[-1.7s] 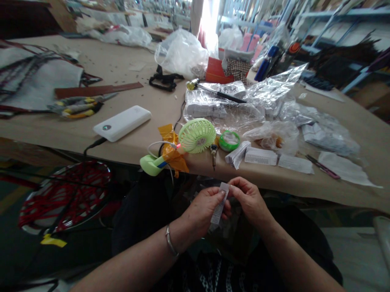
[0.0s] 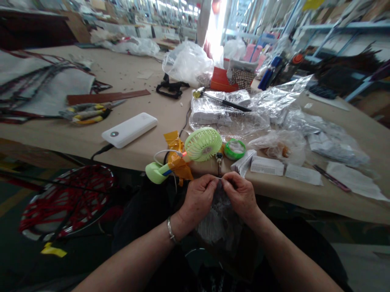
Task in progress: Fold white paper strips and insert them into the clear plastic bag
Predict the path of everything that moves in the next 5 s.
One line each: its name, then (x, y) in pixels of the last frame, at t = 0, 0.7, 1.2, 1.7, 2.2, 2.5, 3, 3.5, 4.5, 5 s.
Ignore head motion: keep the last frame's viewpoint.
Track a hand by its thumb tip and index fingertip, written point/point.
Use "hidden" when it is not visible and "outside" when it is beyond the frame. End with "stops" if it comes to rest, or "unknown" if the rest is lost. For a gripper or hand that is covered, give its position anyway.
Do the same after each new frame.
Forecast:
white paper strip: hidden hidden hidden (245, 172) (247, 194) (241, 205) (244, 209) (246, 214) (242, 216) (236, 216)
white paper strip: hidden hidden hidden hidden hidden hidden (262, 190) (248, 212) hidden hidden
white paper strip: hidden hidden hidden hidden hidden hidden hidden hidden (300, 186) (238, 212)
left hand: (217, 181)/(221, 187) (211, 201)/(215, 195) (214, 207)/(218, 209) (227, 212)/(231, 217) (252, 187)/(255, 192) (250, 193)/(252, 196) (251, 197)/(255, 199) (259, 206)/(261, 205) (250, 204)/(253, 208) (243, 202)/(242, 203)
right hand: (224, 182)/(222, 185) (243, 166)/(239, 160) (265, 161)/(261, 161) (248, 183)/(242, 177) (252, 209)/(246, 208) (258, 186)/(264, 169) (266, 197)/(260, 196) (250, 222)/(245, 223) (303, 198)/(297, 193) (242, 226)/(233, 223)

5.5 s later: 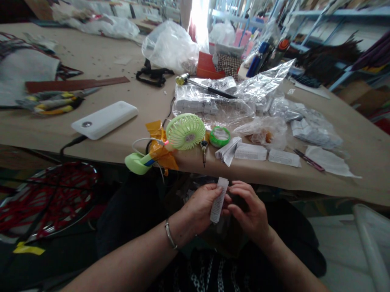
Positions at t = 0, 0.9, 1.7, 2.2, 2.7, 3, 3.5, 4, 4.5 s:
white paper strip: (219, 200) (220, 208) (216, 208) (210, 197) (213, 200) (213, 201) (210, 191) (204, 177) (203, 175)
left hand: (226, 188)/(230, 189) (231, 198)/(230, 204) (228, 199)/(229, 203) (216, 185)/(218, 186) (219, 190)/(222, 190) (221, 190)/(224, 193) (218, 189)/(217, 200) (202, 178)/(206, 178) (200, 172)/(204, 176)
right hand: (228, 205)/(229, 192) (229, 200)/(224, 182) (224, 200)/(220, 186) (210, 224)/(219, 184) (212, 220)/(218, 189) (222, 203)/(226, 181) (216, 183)/(218, 187) (207, 175)/(208, 178) (208, 171)/(208, 174)

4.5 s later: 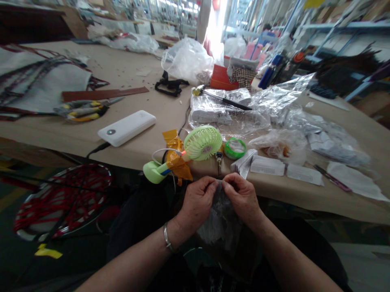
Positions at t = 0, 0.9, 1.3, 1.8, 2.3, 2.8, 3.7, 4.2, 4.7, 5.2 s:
white paper strip: (219, 187) (219, 198) hidden hidden hidden hidden hidden hidden hidden hidden
white paper strip: hidden hidden (243, 170) (245, 196) (236, 210) (243, 214) (241, 216) (242, 216) (237, 217) (236, 216)
white paper strip: hidden hidden hidden hidden hidden hidden hidden (286, 191) (239, 213) hidden
left hand: (217, 184)/(220, 188) (216, 192)/(219, 198) (213, 202)/(215, 198) (244, 193)/(249, 197) (242, 199)/(244, 199) (252, 202)/(256, 203) (247, 204)/(249, 206) (248, 205)/(251, 207) (248, 207)/(246, 207) (245, 203)/(247, 206)
right hand: (225, 184)/(224, 186) (230, 197)/(228, 192) (247, 183)/(244, 172) (252, 212)/(244, 208) (259, 184)/(258, 171) (257, 216)/(250, 216) (287, 191)/(292, 178) (292, 207)/(289, 206) (243, 228)/(238, 231) (247, 226)/(246, 217)

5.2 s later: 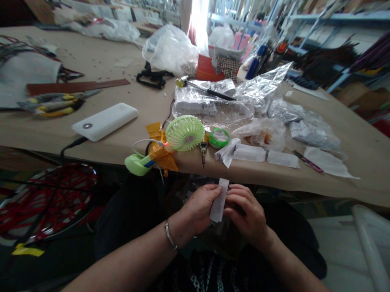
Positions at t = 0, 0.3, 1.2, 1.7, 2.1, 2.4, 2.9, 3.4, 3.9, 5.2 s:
white paper strip: (219, 200) (221, 204) (216, 206) (210, 203) (204, 180) (202, 175) (203, 175) (203, 173) (200, 184) hidden
left hand: (227, 188)/(229, 191) (229, 192)/(232, 199) (227, 194)/(227, 200) (220, 190)/(222, 196) (205, 183)/(210, 185) (202, 176)/(207, 178) (200, 172)/(205, 177) (200, 170)/(204, 177) (198, 182)/(201, 190) (223, 184)/(226, 189)
right hand: (228, 208)/(227, 200) (228, 190)/(228, 191) (225, 196)/(220, 184) (219, 186)/(220, 189) (207, 179)/(208, 182) (206, 175)/(205, 177) (207, 172)/(206, 175) (207, 170)/(206, 173) (219, 178)/(216, 178) (234, 180)/(227, 179)

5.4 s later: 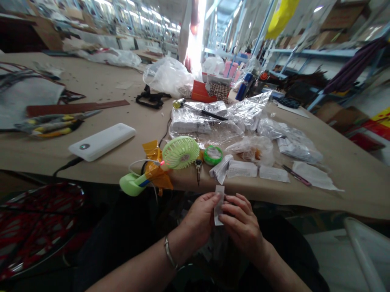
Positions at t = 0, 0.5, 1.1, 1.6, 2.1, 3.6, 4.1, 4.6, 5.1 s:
white paper strip: (219, 205) (213, 215) (217, 221) (217, 222) (219, 223) (210, 223) (214, 234) (209, 227) (202, 225)
white paper strip: hidden hidden (221, 211) (218, 219) hidden hidden hidden hidden hidden
left hand: (222, 195)/(226, 197) (217, 202)/(219, 202) (222, 207)/(226, 206) (224, 210)/(227, 211) (223, 208)/(226, 211) (218, 209)/(220, 211) (224, 220)/(226, 228) (218, 214)/(220, 221) (212, 207)/(214, 217)
right hand: (227, 220)/(220, 220) (234, 186)/(231, 179) (225, 227)/(221, 230) (223, 233)/(219, 239) (259, 189)/(268, 174) (218, 239)/(215, 226) (223, 225)/(213, 214) (218, 216)/(214, 200) (213, 206)/(213, 207)

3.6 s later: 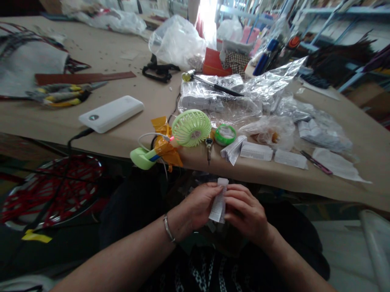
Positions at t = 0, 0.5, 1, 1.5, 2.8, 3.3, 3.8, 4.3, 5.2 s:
white paper strip: (218, 200) (223, 211) (217, 204) (211, 201) (208, 171) (208, 168) hidden hidden hidden
white paper strip: hidden hidden hidden hidden hidden hidden hidden (235, 161) (227, 191)
left hand: (227, 188)/(229, 190) (234, 198)/(235, 206) (228, 192)/(229, 199) (222, 185)/(223, 195) (206, 169)/(210, 174) (205, 166)/(208, 174) (204, 179)/(208, 176) (223, 182)/(225, 187) (232, 182)/(233, 182)
right hand: (226, 215)/(224, 203) (232, 203)/(222, 193) (227, 194)/(224, 180) (222, 184)/(222, 186) (212, 168)/(212, 169) (212, 166)/(211, 168) (236, 176)/(232, 172) (241, 174)/(235, 170) (253, 169)/(249, 165)

